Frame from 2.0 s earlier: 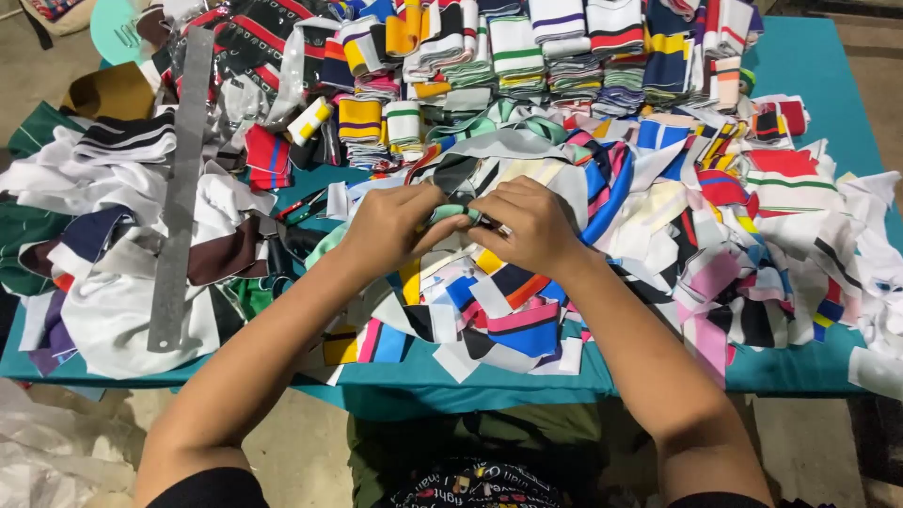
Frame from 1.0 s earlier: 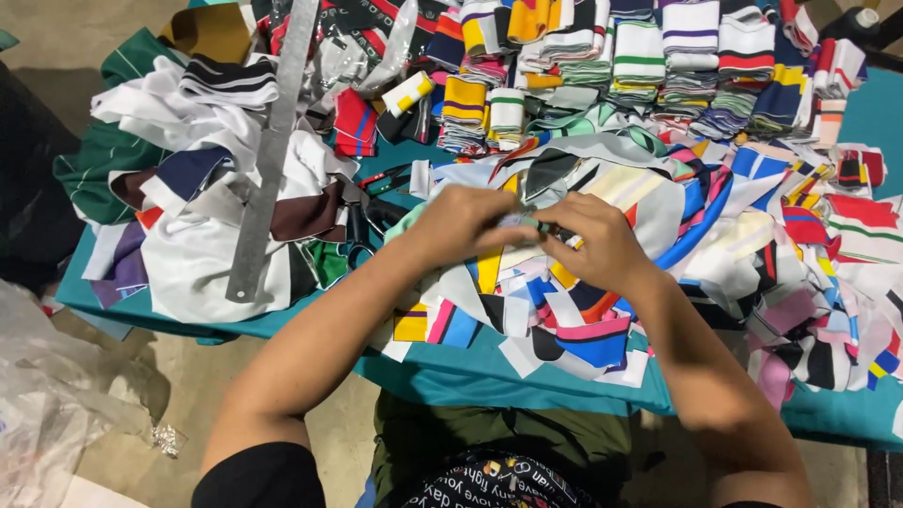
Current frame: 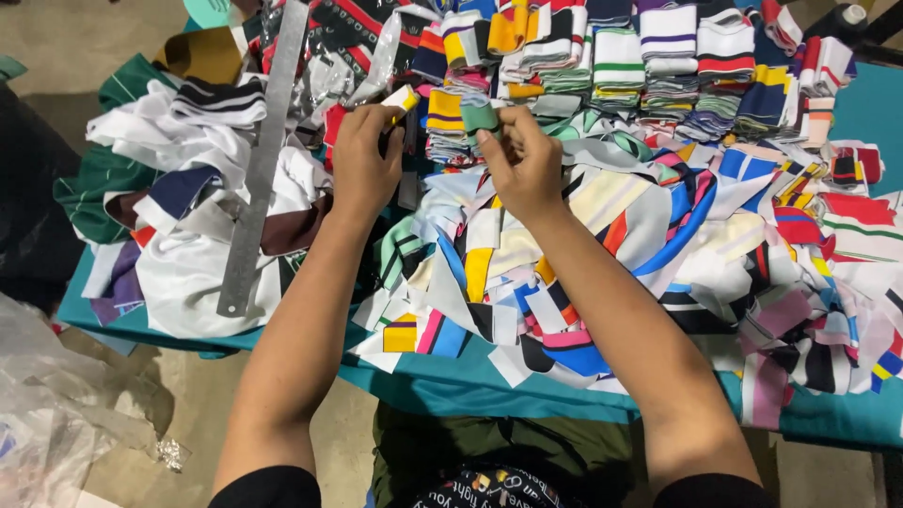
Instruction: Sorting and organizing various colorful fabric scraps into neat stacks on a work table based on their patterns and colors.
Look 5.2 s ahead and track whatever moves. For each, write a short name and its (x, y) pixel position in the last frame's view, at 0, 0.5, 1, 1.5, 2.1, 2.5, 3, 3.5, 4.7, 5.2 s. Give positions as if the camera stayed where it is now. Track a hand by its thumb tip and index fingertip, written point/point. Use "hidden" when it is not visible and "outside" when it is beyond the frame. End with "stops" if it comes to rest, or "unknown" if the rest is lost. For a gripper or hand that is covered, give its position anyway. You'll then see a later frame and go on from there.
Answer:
mint green folded fabric strip: (480, 119) (471, 130) (515, 89) (547, 101) (552, 131) (519, 129) (522, 132) (524, 133) (515, 132) (382, 136)
yellow and white striped folded fabric: (399, 102) (401, 102) (400, 100) (392, 109) (392, 109) (392, 109) (392, 109) (392, 109) (365, 98) (380, 115)
left hand: (396, 130)/(399, 112) (399, 130)/(399, 112) (417, 133)/(419, 116) (480, 188)/(473, 180) (541, 266)/(541, 222) (533, 262)/(534, 225) (533, 259)/(537, 211) (532, 258)/(536, 206) (356, 92)/(354, 97) (372, 124)/(372, 113)
right hand: (486, 129)/(486, 129) (475, 139)/(478, 137) (515, 108)/(520, 91) (541, 116)/(544, 118) (557, 148)/(567, 132) (526, 147)/(531, 133) (528, 152)/(535, 138) (531, 150)/(537, 140) (526, 144)/(531, 128) (398, 151)/(395, 137)

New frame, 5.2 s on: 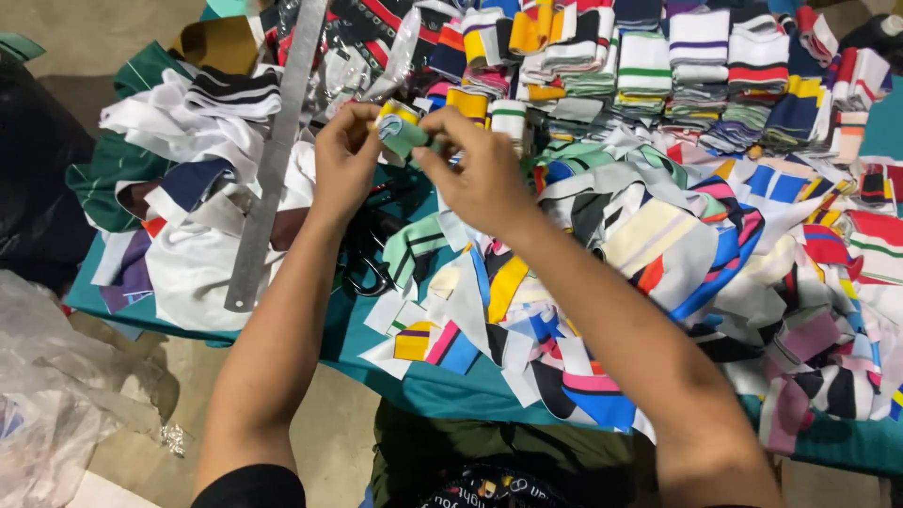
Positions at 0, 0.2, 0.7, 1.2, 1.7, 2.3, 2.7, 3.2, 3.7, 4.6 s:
mint green folded fabric strip: (401, 135) (396, 168) (419, 160) hidden hidden hidden hidden hidden hidden hidden
yellow and white striped folded fabric: (398, 113) (386, 122) (394, 141) (414, 153) (414, 154) (420, 158) (482, 122) (484, 125) (426, 188) (447, 170)
black and white folded fabric: hidden hidden hidden hidden hidden hidden hidden hidden (348, 122) (412, 179)
left hand: (390, 122)/(390, 110) (379, 118)/(372, 101) (387, 139)/(382, 104) (418, 153)/(399, 118) (420, 149)/(403, 113) (421, 156)/(403, 118) (374, 119)/(374, 117) (400, 147)/(392, 120) (360, 115)/(353, 105) (442, 177)/(433, 171)
right hand: (416, 152)/(414, 137) (404, 182)/(407, 175) (422, 172)/(414, 165) (426, 168)/(423, 158) (422, 167)/(417, 157) (419, 149)/(418, 157) (493, 120)/(490, 120) (490, 123)/(489, 117) (419, 176)/(423, 177) (433, 144)/(429, 161)

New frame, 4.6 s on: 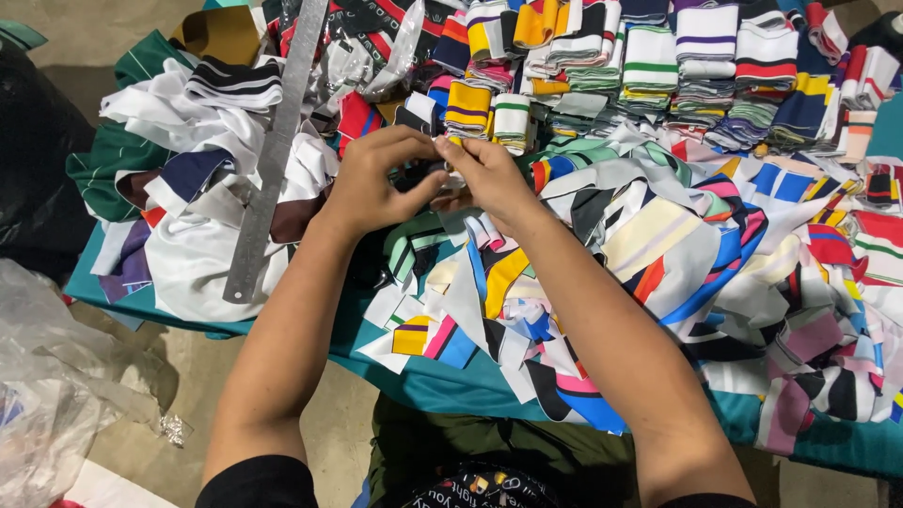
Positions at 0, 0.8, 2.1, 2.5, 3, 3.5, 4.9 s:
black and white folded fabric: (415, 114) (417, 109) (409, 138) (426, 148) (423, 152) (419, 203) (420, 188)
blue and pink striped folded fabric: (439, 95) (439, 95) (439, 95) (439, 95) (439, 95) (421, 118) (402, 119)
left hand: (446, 171)/(437, 164) (408, 143)/(402, 121) (401, 126)/(399, 121) (429, 144)/(407, 128) (383, 108)/(390, 110) (418, 133)/(416, 98) (392, 113)/(384, 106)
right hand: (438, 137)/(433, 154) (429, 151)/(427, 152) (438, 163)/(427, 154) (445, 132)/(442, 136) (431, 169)/(436, 141) (423, 210)/(425, 193) (428, 193)/(438, 196)

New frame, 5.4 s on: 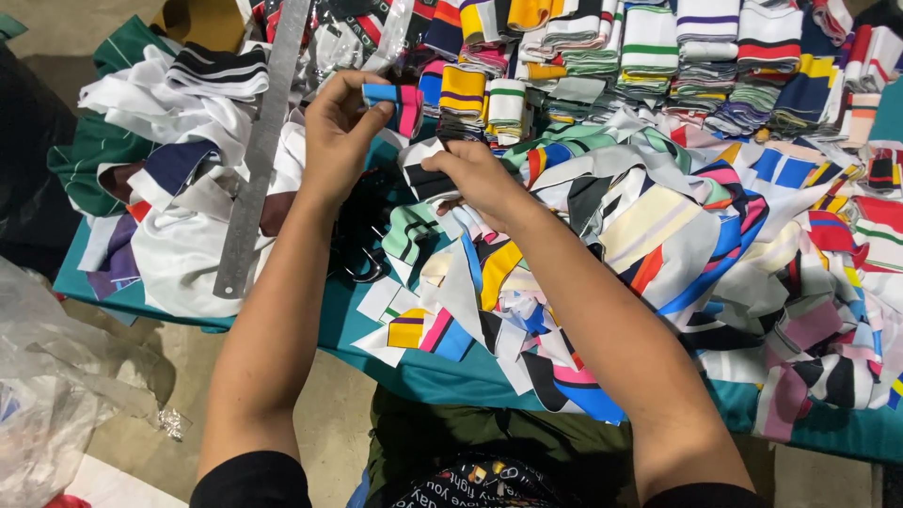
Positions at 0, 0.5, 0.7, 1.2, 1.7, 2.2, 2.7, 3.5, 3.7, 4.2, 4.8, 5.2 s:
blue and pink striped folded fabric: (392, 104) (383, 104) (414, 133) (377, 95) (393, 111) (401, 102) (400, 103) (401, 104) (403, 119) (402, 107) (405, 137) (407, 132)
left hand: (389, 102)/(387, 88) (375, 96)/(370, 77) (414, 130)/(417, 108) (379, 102)/(376, 86) (394, 116)/(398, 108) (404, 118)/(386, 58) (398, 115)/(399, 90) (399, 112)/(398, 80) (402, 109)/(409, 101) (359, 98)/(408, 89) (415, 136)/(406, 98) (422, 138)/(393, 95)
right hand: (423, 161)/(417, 163) (430, 156)/(435, 157) (421, 163)/(430, 152) (428, 159)/(422, 160) (422, 165)/(406, 165) (421, 166)/(409, 163) (418, 165)/(410, 164) (417, 167)/(414, 169) (417, 166)/(412, 168) (416, 167)/(413, 167) (421, 148)/(418, 131) (416, 141)/(415, 130)

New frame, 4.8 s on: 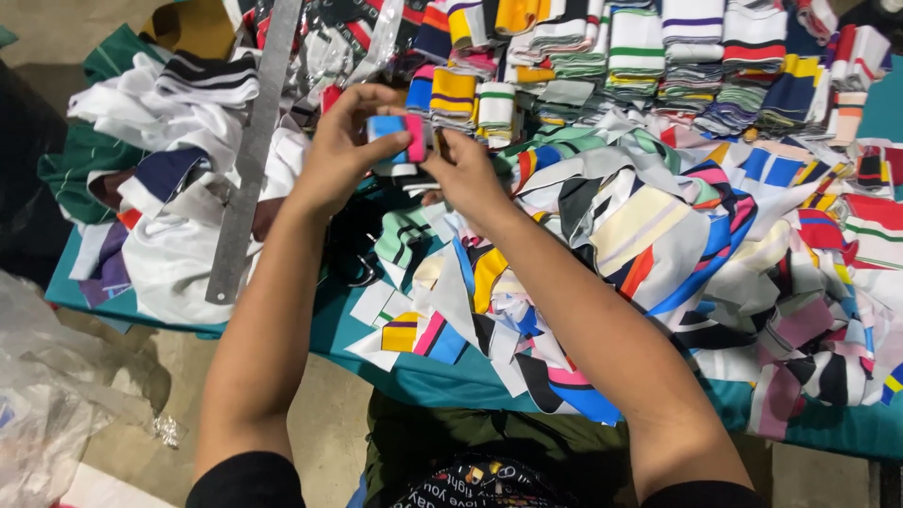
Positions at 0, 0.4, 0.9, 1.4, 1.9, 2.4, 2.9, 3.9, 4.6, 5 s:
black and white folded fabric: (411, 172) (410, 168) (412, 169) (417, 111) (408, 110) (405, 159) (405, 148) hidden hidden hidden
blue and pink striped folded fabric: (397, 138) (400, 133) (408, 127) (412, 134) (404, 133) (406, 134) (408, 165) (404, 79) (420, 60) (424, 61)
left hand: (409, 138)/(400, 100) (415, 140)/(386, 98) (411, 133)/(395, 100) (397, 114)/(402, 89) (408, 139)/(415, 110) (408, 145)/(415, 123) (409, 187)/(404, 147) (399, 77)/(402, 91) (423, 64)/(414, 81) (437, 67)/(422, 85)
right hand: (415, 150)/(412, 133) (410, 142)/(409, 132) (412, 137)/(411, 135) (414, 146)/(428, 120) (414, 151)/(427, 102) (410, 136)/(423, 109) (412, 180)/(413, 144) (396, 175)/(400, 174) (396, 181)/(400, 178) (395, 184)/(399, 181)

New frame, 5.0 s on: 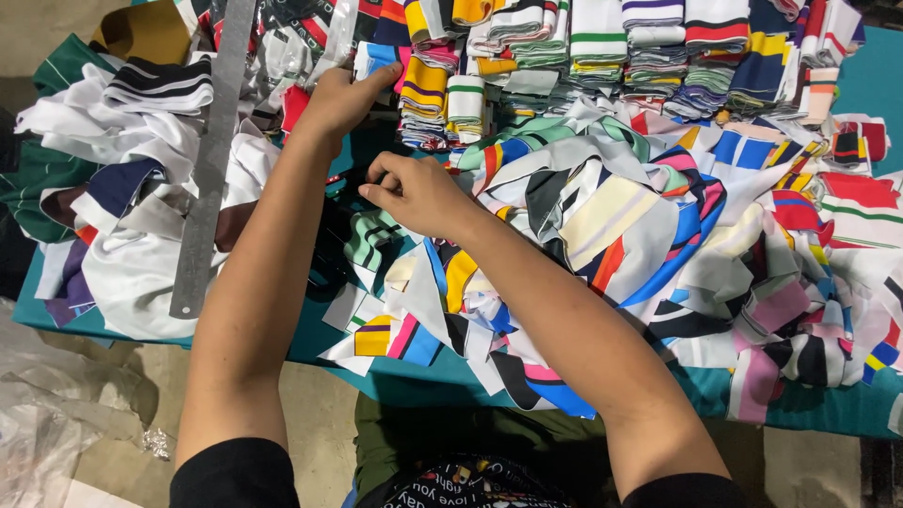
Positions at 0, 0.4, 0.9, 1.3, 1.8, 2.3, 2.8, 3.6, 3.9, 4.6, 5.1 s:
blue and pink striped folded fabric: (382, 62) (382, 63) (379, 68) (371, 81) (379, 64) (376, 67) (371, 66) (383, 67) stops
heap of loose multicolored fabric strips: (556, 255) (556, 255) (556, 255) (556, 255) (556, 255) (556, 255) (556, 255) (556, 255) (556, 255) (566, 264) (572, 264)
left hand: (398, 68)/(386, 86) (402, 70)/(362, 78) (397, 73)/(386, 76) (386, 80)/(363, 105) (399, 65)/(371, 90) (399, 70)/(382, 80) (388, 68)/(346, 90) (360, 116)/(352, 70) (368, 113)/(366, 71) (533, 271)/(519, 220) (548, 354)/(576, 282)
right hand: (362, 190)/(368, 186) (364, 191)/(369, 187) (364, 191)/(368, 187) (366, 189)/(371, 183) (368, 190)/(374, 188) (366, 190)/(371, 186) (370, 191)/(371, 188) (370, 184)/(373, 180) (384, 161)/(380, 163) (378, 189)/(374, 162) (848, 343)/(866, 317)

